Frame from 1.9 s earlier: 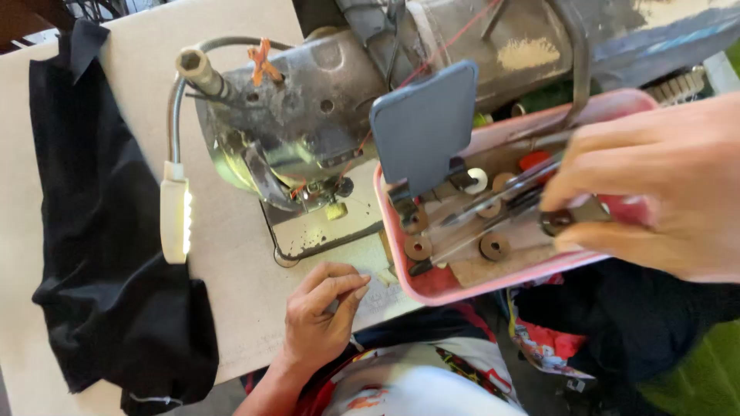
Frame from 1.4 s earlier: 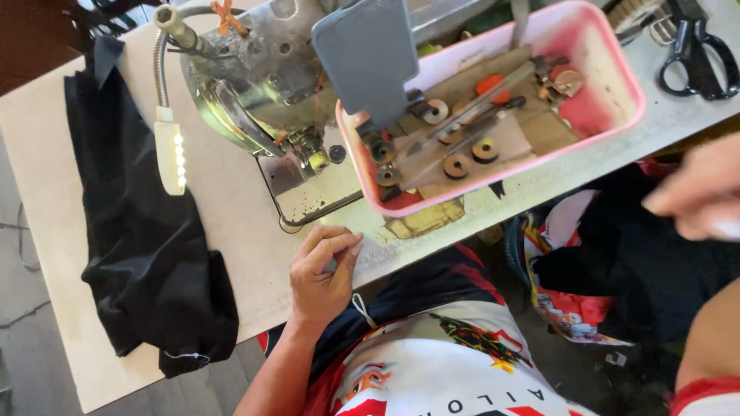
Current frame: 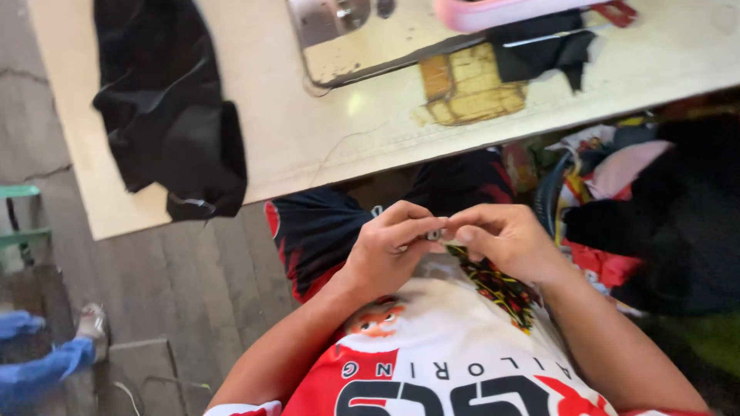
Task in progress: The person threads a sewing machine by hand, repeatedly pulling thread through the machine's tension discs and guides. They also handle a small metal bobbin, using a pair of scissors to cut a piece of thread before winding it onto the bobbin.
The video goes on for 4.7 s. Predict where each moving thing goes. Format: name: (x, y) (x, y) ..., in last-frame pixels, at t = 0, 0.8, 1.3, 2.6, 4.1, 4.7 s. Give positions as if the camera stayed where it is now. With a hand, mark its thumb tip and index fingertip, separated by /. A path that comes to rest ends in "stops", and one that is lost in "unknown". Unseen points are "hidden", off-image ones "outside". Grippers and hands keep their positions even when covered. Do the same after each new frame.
small silver bobbin: (435, 233) (294, 263) (531, 212) (635, 180) (586, 156) (557, 143)
left hand: (438, 240)/(440, 224) (304, 270)/(290, 246) (506, 213)/(541, 197) (630, 214)/(658, 161) (587, 188)/(595, 143) (573, 175)/(564, 142)
right hand: (458, 232)/(452, 222) (361, 250)/(364, 247) (584, 185)/(595, 193) outside (600, 121)/(584, 127) (559, 150)/(540, 146)

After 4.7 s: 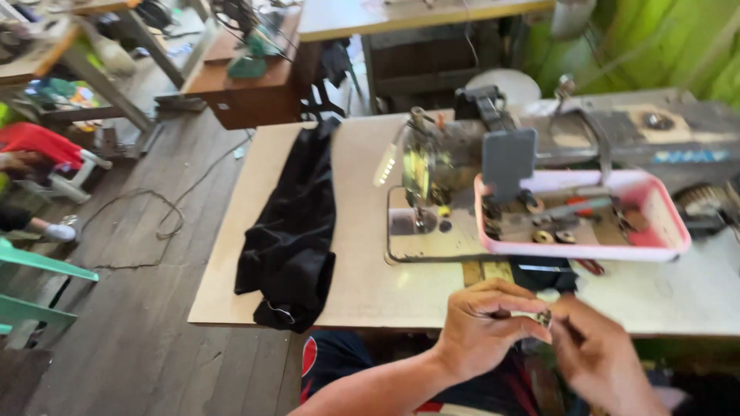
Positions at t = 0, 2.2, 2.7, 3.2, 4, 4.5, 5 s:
small silver bobbin: (543, 317) (485, 302) (485, 302) (499, 316) (493, 311) (554, 324) (618, 338)
thin metal rod: (543, 268) (543, 268) (543, 268) (538, 270) (553, 311) (640, 330) outside
left hand: (551, 332)/(542, 310) (486, 314)/(477, 292) (486, 317)/(478, 294) (502, 333)/(492, 312) (486, 320)/(488, 300) (243, 244)/(247, 240) unknown

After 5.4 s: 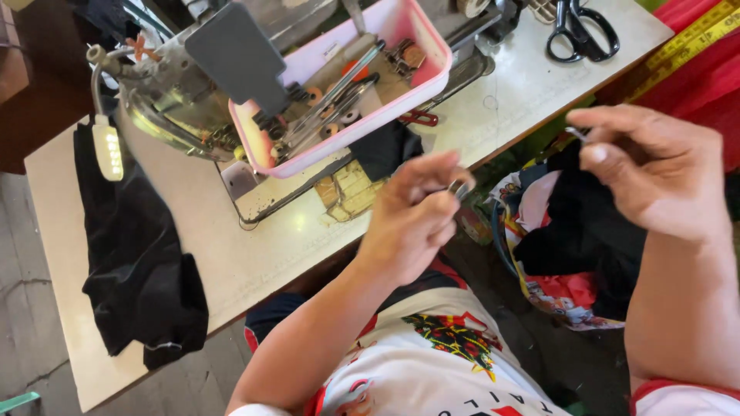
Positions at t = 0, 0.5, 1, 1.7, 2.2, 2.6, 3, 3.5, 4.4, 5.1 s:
small silver bobbin: (459, 188) (533, 105) (561, 36) outside outside outside outside outside outside outside
thin metal rod: (578, 134) (571, 90) (579, 12) outside outside outside outside outside outside outside
left hand: (451, 206)/(454, 168) (532, 116)/(527, 92) (562, 51)/(549, 31) outside (506, 13)/(525, 22) (501, 30)/(518, 40) (507, 33)/(521, 47) (484, 68)/(494, 81) (493, 90)/(502, 105) (495, 92)/(503, 111)
right hand: (585, 148)/(581, 124) (570, 115)/(565, 112) (578, 34)/(574, 30) outside outside outside outside outside outside outside

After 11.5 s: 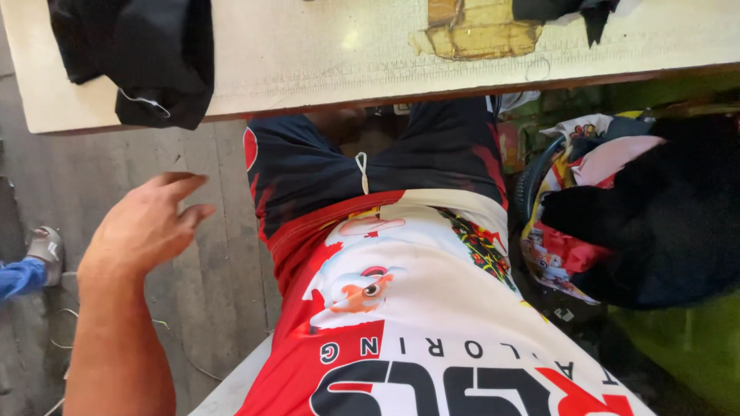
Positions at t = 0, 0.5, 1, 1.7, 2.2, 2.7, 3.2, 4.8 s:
small silver bobbin: hidden hidden hidden outside (405, 84) (318, 148) (277, 178) (444, 117)
thin metal rod: hidden hidden hidden outside (488, 71) (431, 133) (403, 163) hidden
left hand: (213, 203)/(211, 171) (504, 130)/(567, 129) (353, 111)/(381, 117) outside (319, 59)/(318, 17) (310, 171)/(328, 166) (282, 187)/(289, 168) (438, 131)/(490, 131)

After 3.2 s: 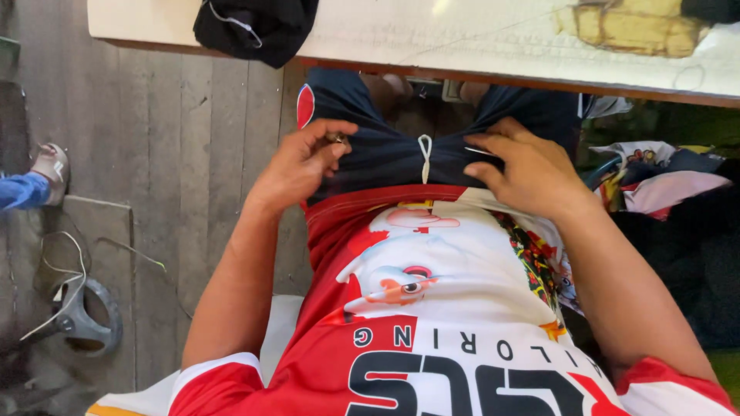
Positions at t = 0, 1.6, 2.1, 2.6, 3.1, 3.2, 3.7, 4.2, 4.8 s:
small silver bobbin: (338, 139) (735, 97) outside (625, 12) (589, 52) (511, 9) outside outside outside
thin metal rod: (479, 150) hidden hidden hidden outside outside outside outside outside
left hand: (341, 149)/(352, 131) (737, 113)/outside outside (637, 13)/outside (579, 46)/(606, 70) (503, 11)/(532, 34) outside outside outside
right hand: (468, 166)/(467, 147) (630, 202)/(587, 219) unknown

